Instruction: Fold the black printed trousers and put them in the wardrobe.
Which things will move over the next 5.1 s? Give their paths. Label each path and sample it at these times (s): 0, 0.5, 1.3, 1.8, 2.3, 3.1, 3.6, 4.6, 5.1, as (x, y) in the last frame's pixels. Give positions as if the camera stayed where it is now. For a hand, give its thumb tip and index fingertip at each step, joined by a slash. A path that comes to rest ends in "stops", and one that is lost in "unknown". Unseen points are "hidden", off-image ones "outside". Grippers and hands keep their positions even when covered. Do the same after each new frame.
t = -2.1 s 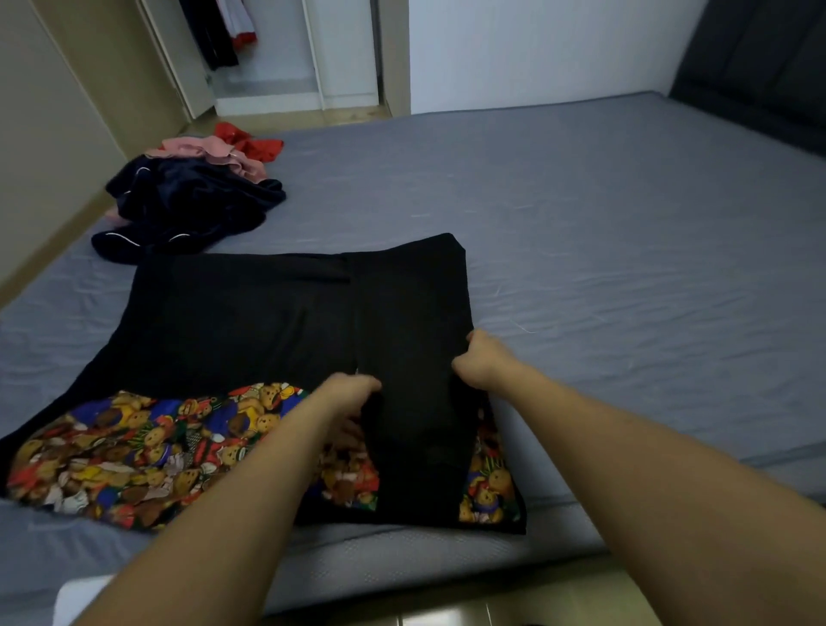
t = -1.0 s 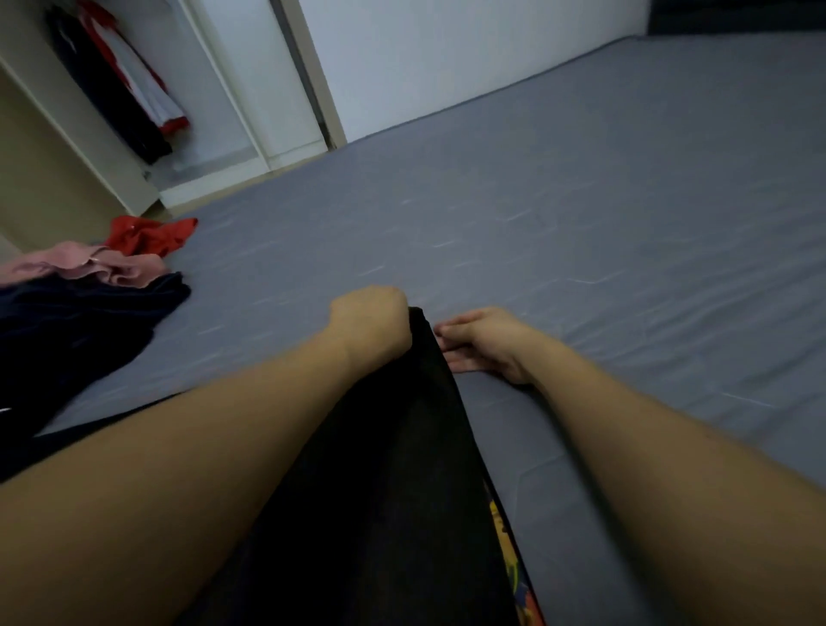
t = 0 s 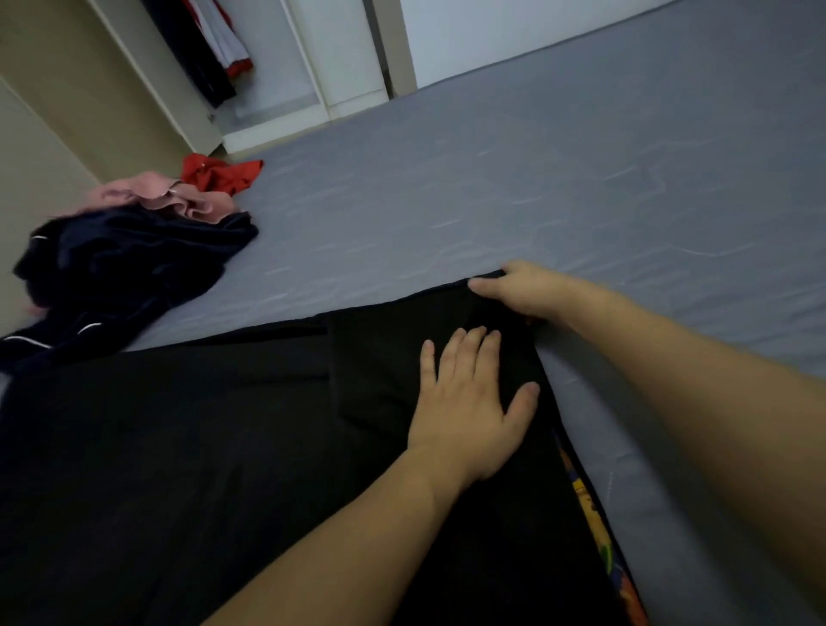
black printed trousers: (258, 465) (329, 506) (277, 497) (248, 535) (287, 490) (205, 512) (94, 601) outside (452, 559)
left hand: (531, 380)/(499, 327) (363, 330)/(356, 304) (232, 335)/(212, 339) (63, 383)/(55, 402) (60, 383)/(65, 390) (36, 380)/(60, 375) outside (373, 177)/(373, 175) (507, 332)/(479, 297)
right hand: (469, 271)/(480, 294) (482, 293)/(486, 277) (369, 345)/(379, 305) (208, 366)/(210, 331) (271, 304)/(284, 305) outside outside unknown

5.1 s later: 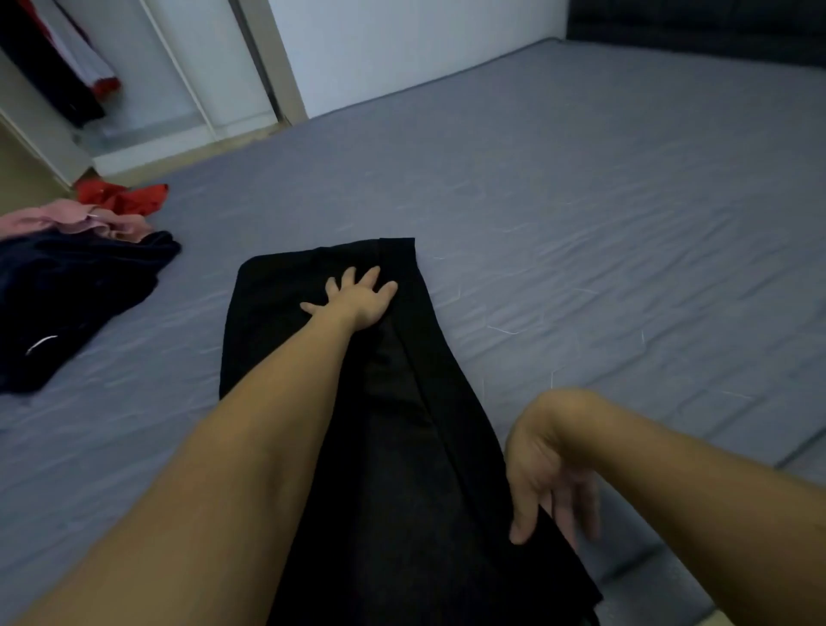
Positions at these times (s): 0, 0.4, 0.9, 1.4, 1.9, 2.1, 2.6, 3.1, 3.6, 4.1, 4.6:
black printed trousers: (381, 432) (365, 447) (322, 469) (311, 457) (145, 440) hidden outside (292, 365) (322, 351) (324, 322) (329, 322)
left hand: (394, 284)/(376, 269) (393, 334)/(377, 315) outside/(369, 592) outside/(340, 567) outside unknown

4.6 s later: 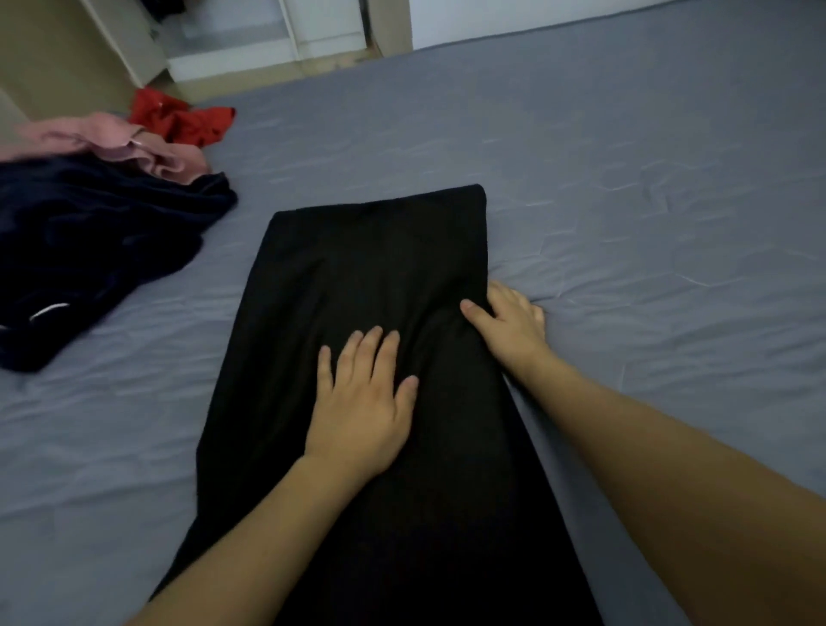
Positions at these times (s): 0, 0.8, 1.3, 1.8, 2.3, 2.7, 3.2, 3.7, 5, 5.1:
black printed trousers: (413, 368) (414, 547) (385, 524) outside outside (379, 477) (403, 444) (409, 437) (381, 467) (378, 471)
left hand: (415, 376)/(392, 331) outside outside/(338, 576) outside outside (261, 349)/(239, 372) (256, 327)/(249, 364) (248, 345)/(255, 348) (412, 570)/(341, 452) (410, 616)/(342, 478)
right hand: (463, 299)/(469, 286) (590, 600)/(585, 601) outside/(487, 613) outside outside/(608, 589) (405, 314)/(406, 295) (382, 271)/(428, 293) (392, 288)/(420, 291) (420, 368)/(439, 311) (424, 373)/(453, 311)

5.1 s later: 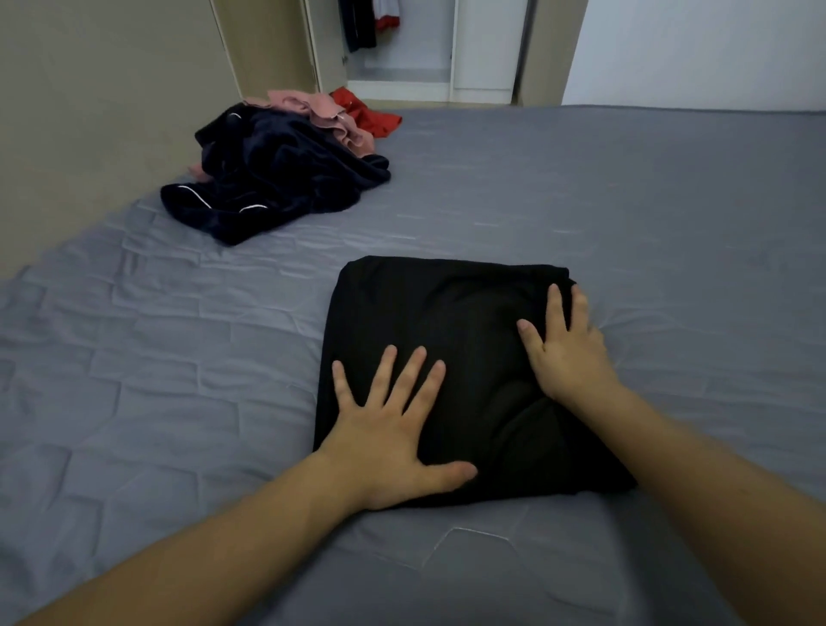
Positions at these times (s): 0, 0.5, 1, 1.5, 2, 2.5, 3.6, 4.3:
black printed trousers: (465, 377) (465, 368) outside hidden hidden hidden outside outside
left hand: (472, 469)/(443, 362) (367, 293)/(352, 307) unknown
right hand: (520, 321)/(556, 286) (530, 280)/(552, 311) unknown

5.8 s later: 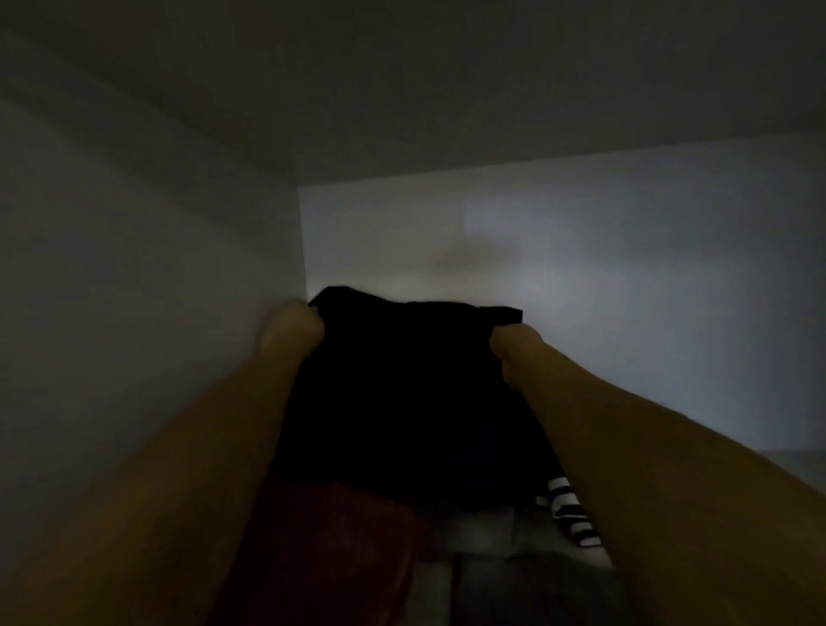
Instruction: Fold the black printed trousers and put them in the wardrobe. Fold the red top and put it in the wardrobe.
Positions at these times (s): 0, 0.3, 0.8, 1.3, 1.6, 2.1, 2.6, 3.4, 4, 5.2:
black printed trousers: hidden (414, 461) (412, 471) (443, 458) (443, 458) (443, 458) hidden hidden hidden hidden

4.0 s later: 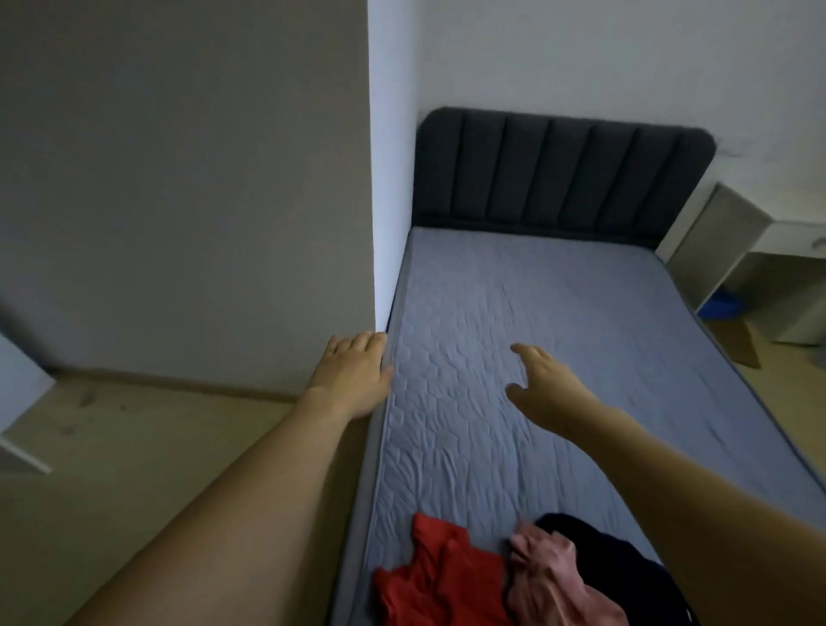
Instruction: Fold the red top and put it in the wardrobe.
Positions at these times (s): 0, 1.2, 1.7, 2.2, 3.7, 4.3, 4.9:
red polo top: (441, 578) outside (578, 533) outside outside (799, 547) (821, 561)
left hand: (389, 363)/(380, 329) (424, 622)/outside outside/(506, 612) outside outside (778, 490)/(740, 486) (801, 503)/(789, 493)
right hand: (505, 384)/(515, 342) (456, 554)/(456, 556) (615, 468)/(615, 470) outside outside (783, 495)/(765, 476) outside

